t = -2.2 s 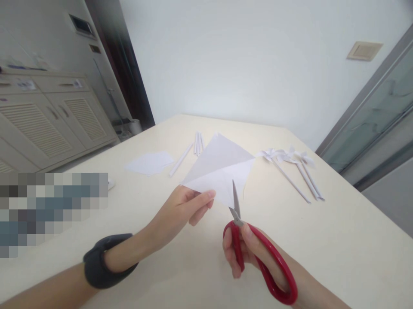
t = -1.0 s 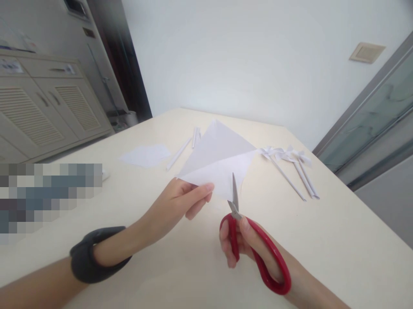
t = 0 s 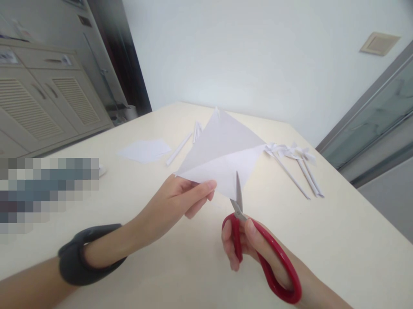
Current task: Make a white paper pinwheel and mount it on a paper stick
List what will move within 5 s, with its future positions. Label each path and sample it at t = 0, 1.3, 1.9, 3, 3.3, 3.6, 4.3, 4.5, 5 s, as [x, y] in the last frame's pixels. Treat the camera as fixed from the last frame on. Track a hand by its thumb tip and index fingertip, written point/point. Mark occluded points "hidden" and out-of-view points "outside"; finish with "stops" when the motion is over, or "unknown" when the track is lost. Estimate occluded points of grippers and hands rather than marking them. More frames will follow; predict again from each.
right hand: [253, 214]/[235, 249] [252, 213]/[235, 249] [253, 215]/[238, 253] [250, 215]/[238, 255] [247, 218]/[237, 255] [250, 215]/[235, 252] [250, 215]/[238, 256] [251, 214]/[236, 253] [245, 219]/[233, 254]

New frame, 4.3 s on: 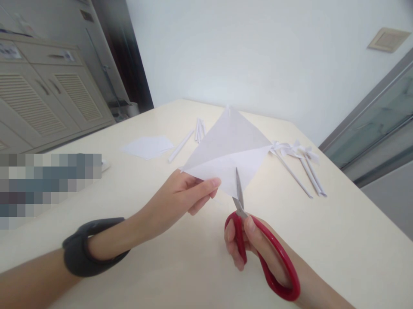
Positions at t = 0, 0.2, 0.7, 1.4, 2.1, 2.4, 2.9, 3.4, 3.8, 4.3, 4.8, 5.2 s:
white paper square: [228, 152] [230, 152] [229, 153] [231, 155] [232, 156] [233, 157] [233, 157] [234, 160] stops
right hand: [254, 211]/[241, 252] [255, 210]/[238, 248] [248, 215]/[236, 250] [248, 216]/[234, 249] [248, 217]/[233, 248] [248, 217]/[234, 250] [246, 216]/[235, 250] [246, 216]/[235, 248] [249, 213]/[238, 253] [249, 215]/[230, 247] [253, 214]/[231, 248] [249, 213]/[236, 246]

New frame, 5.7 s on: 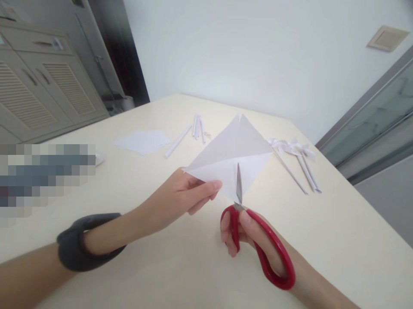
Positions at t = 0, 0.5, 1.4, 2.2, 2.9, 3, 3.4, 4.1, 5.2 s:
right hand: [246, 207]/[231, 239] [247, 206]/[231, 240] [243, 205]/[232, 240] [245, 208]/[232, 239] [246, 207]/[232, 239] [244, 207]/[232, 239] [243, 208]/[231, 239] [238, 209]/[226, 237] [242, 210]/[232, 240]

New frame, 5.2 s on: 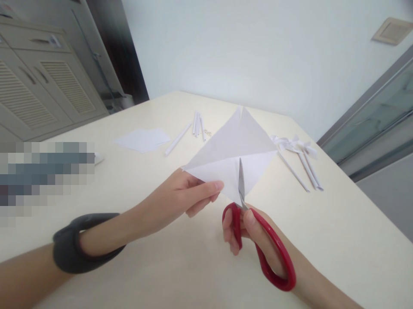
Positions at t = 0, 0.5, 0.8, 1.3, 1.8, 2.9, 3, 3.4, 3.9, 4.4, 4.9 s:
white paper square: [236, 154] [235, 156] [237, 157] [238, 161] [237, 161] [237, 166] [238, 165] [238, 166] [237, 167] stops
left hand: [221, 183]/[194, 211] [223, 183]/[194, 210] [222, 184]/[192, 210] [223, 186]/[194, 213] [224, 187]/[203, 213] [225, 190]/[204, 215] [226, 192]/[206, 216] [225, 193]/[199, 217] stops

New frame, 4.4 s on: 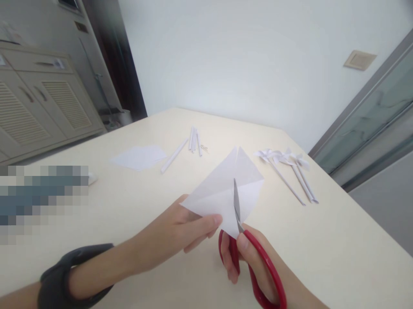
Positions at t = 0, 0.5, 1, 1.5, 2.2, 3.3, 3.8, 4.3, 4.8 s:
white paper square: [230, 189] [230, 188] [230, 187] [230, 188] [229, 188] [229, 189] [228, 190] [228, 189] [206, 158]
left hand: [223, 215]/[197, 243] [223, 216]/[197, 244] [224, 216]/[196, 245] [224, 216]/[198, 244] [223, 217]/[192, 246] [223, 218]/[193, 245] [224, 218]/[193, 246] [223, 214]/[198, 243] [205, 185]/[182, 219]
right hand: [236, 232]/[238, 268] [236, 233]/[233, 262] [236, 231]/[240, 269] [237, 230]/[230, 261] [238, 231]/[227, 256] [236, 230]/[229, 256] [236, 230]/[229, 254] [236, 228]/[227, 256] [227, 236]/[229, 264]

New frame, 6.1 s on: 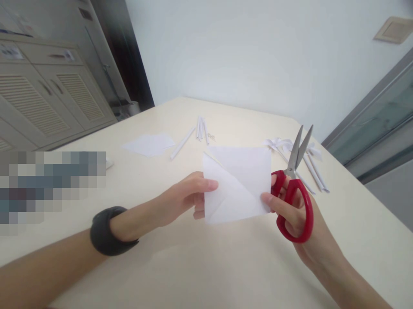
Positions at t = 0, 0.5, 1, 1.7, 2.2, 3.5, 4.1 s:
white paper square: [237, 183] [241, 172] [241, 172] [230, 157] [205, 132] [225, 150] [226, 151]
red-handled scissors: [290, 177] [286, 178] [284, 180] [285, 183] [250, 206] [242, 216] [242, 217]
left hand: [220, 186]/[201, 204] [224, 182]/[211, 196] [231, 191]/[215, 215] [225, 183]/[218, 204] [205, 164]/[186, 194] [222, 183]/[201, 213] [220, 182]/[201, 211]
right hand: [261, 195]/[269, 189] [261, 192]/[271, 196] [256, 198]/[261, 203] [259, 200]/[260, 198] [246, 214]/[252, 242] [244, 224]/[230, 241] [240, 225]/[229, 242]

